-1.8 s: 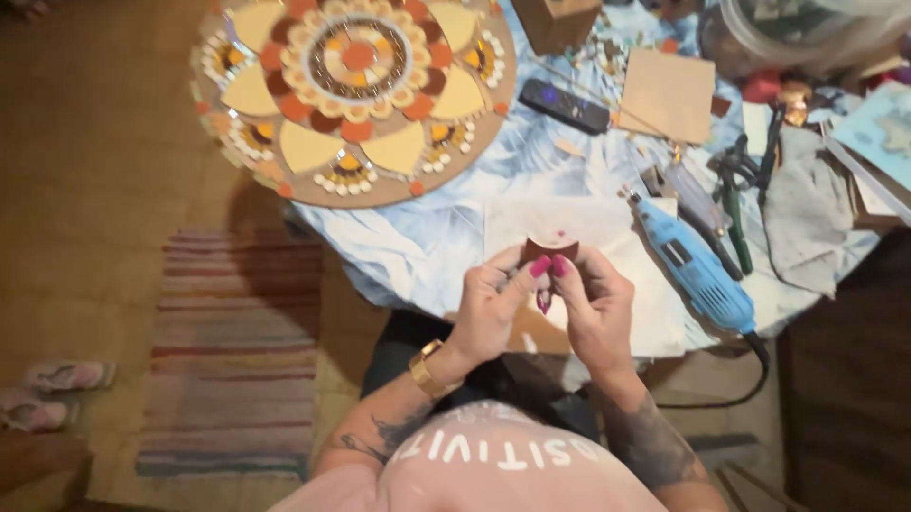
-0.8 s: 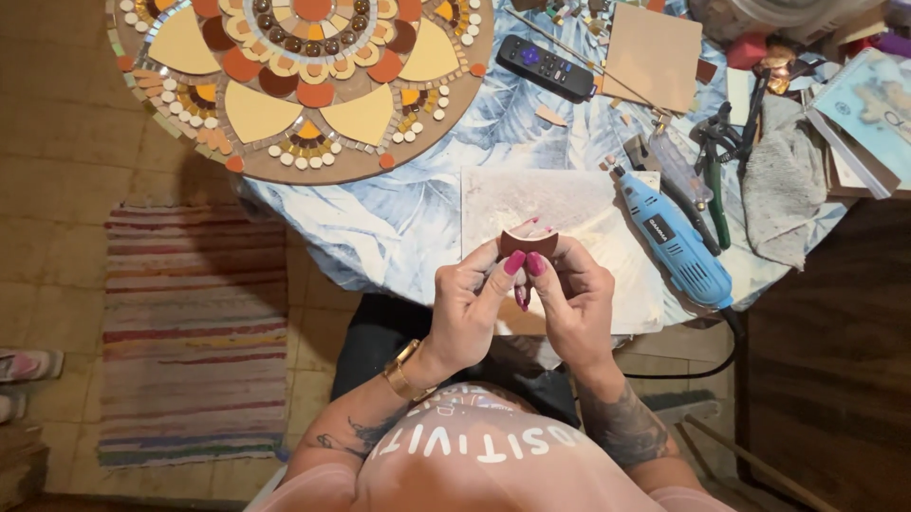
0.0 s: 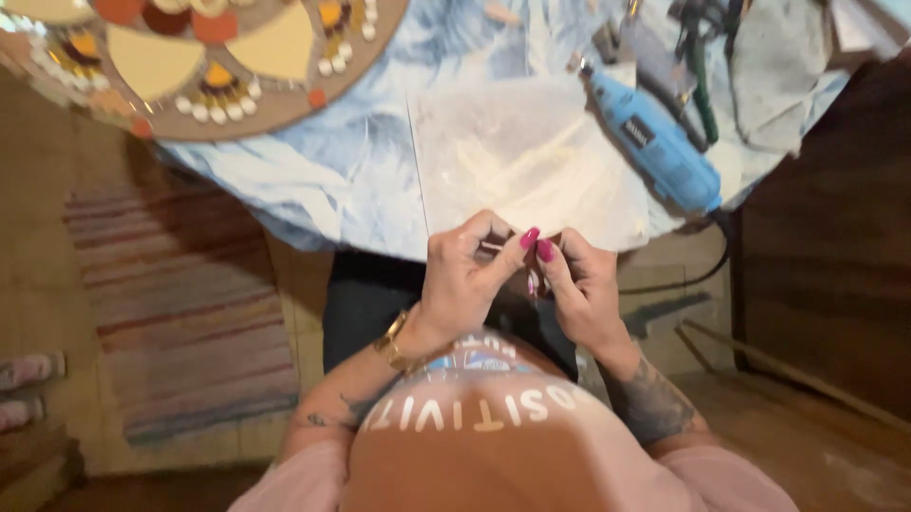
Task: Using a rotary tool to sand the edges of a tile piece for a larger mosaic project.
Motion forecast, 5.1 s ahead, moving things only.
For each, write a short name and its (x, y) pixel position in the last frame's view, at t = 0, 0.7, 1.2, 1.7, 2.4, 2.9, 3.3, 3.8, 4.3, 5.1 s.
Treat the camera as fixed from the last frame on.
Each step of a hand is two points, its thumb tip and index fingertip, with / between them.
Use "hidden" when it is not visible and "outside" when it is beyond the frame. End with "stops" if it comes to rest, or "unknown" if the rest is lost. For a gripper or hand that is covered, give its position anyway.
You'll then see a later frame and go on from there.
curved brown tile piece: (530, 255) (539, 261) (543, 258) (637, 194) (537, 220) (521, 230) (527, 230) (528, 232) (526, 230) (521, 227)
left hand: (540, 238)/(524, 247) (505, 226)/(507, 271) (532, 252)/(513, 265) (458, 177)/(473, 151) (539, 207)/(548, 230) (489, 185)/(511, 258) (499, 210)/(496, 267) (515, 227)/(508, 258) (507, 232)/(518, 257) (510, 243)/(515, 243)
right hand: (542, 243)/(534, 271) (556, 255)/(544, 285) (556, 253)/(540, 285) (664, 189)/(625, 200) (542, 220)/(522, 238) (537, 223)/(523, 254) (545, 220)/(527, 254) (534, 233)/(526, 258) (522, 240)/(519, 252) (537, 236)/(526, 255)

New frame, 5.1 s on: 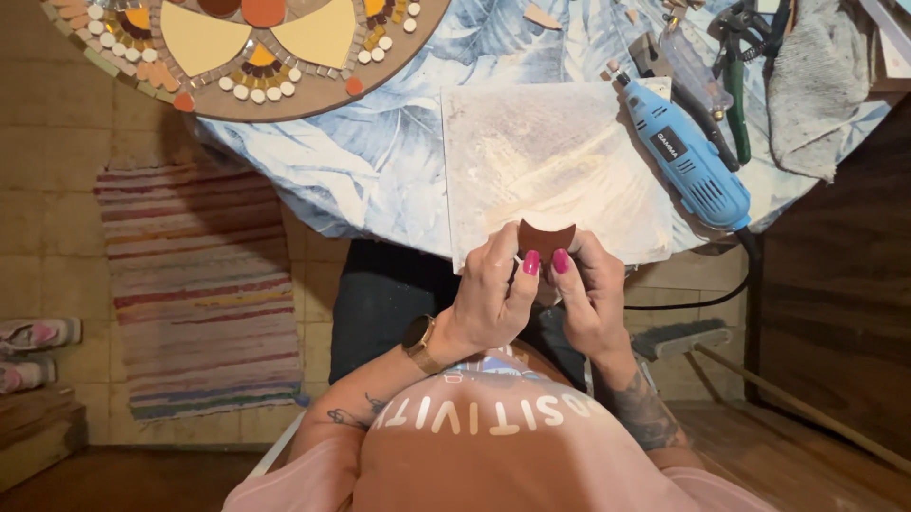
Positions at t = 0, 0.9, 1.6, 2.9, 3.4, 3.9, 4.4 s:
curved brown tile piece: (545, 240) (544, 238) (535, 248) (552, 274) (537, 251) (558, 261) (561, 263)
blue rotary tool: (680, 152) (680, 152) (680, 152) (663, 152) (739, 152) (731, 174) (714, 210)
left hand: (534, 256)/(537, 256) (531, 256)/(544, 268) (527, 257)/(538, 260) (550, 268)/(531, 292) (531, 245)/(535, 274) (552, 260)/(548, 283) (557, 254)/(539, 282)
right hand: (560, 250)/(547, 269) (563, 250)/(547, 279) (577, 258)/(586, 244) (648, 190)/(706, 146) (756, 190)/(758, 153) (725, 258)/(719, 175) (711, 295)/(703, 231)

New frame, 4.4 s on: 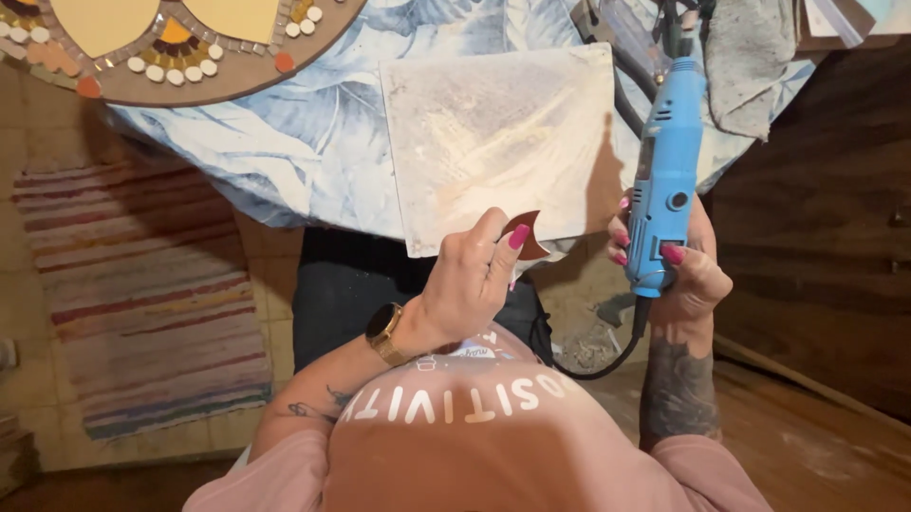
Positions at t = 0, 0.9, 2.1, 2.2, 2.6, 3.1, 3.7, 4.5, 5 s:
curved brown tile piece: (525, 238) (546, 261) (548, 265) stops
blue rotary tool: (666, 171) (606, 288) (574, 286) (573, 285) (573, 285) (570, 291) (579, 290) (571, 294) (580, 291)
left hand: (520, 228)/(505, 258) (534, 232)/(523, 270) (531, 231)/(522, 277) (530, 231)/(524, 276) (533, 232)/(529, 278) (534, 236)/(529, 280) stops
right hand: (670, 255)/(658, 193) (565, 321)/(601, 258) (548, 296)/(562, 270) (547, 296)/(564, 273) (538, 295)/(562, 269) (540, 304)/(562, 278) (544, 298)/(563, 274) (542, 307)/(562, 277) (545, 299)/(564, 276)

